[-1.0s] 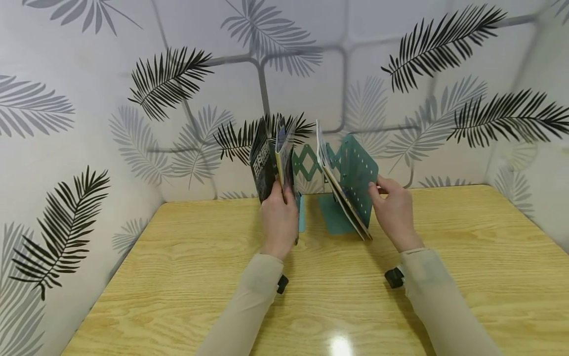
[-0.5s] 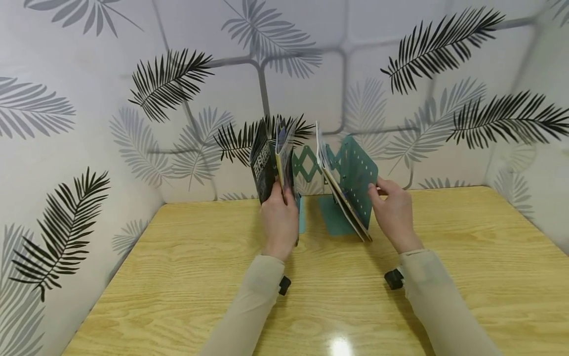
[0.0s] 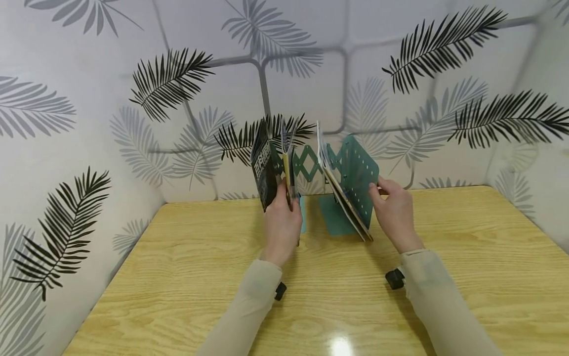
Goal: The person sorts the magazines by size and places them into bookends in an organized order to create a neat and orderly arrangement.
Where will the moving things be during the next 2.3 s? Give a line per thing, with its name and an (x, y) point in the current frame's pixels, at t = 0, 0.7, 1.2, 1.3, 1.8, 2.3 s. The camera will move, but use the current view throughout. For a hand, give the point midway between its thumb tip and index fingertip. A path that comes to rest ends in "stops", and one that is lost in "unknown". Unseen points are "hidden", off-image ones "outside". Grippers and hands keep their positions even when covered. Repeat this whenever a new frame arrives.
left hand: (293, 186) (289, 195) (284, 197) stops

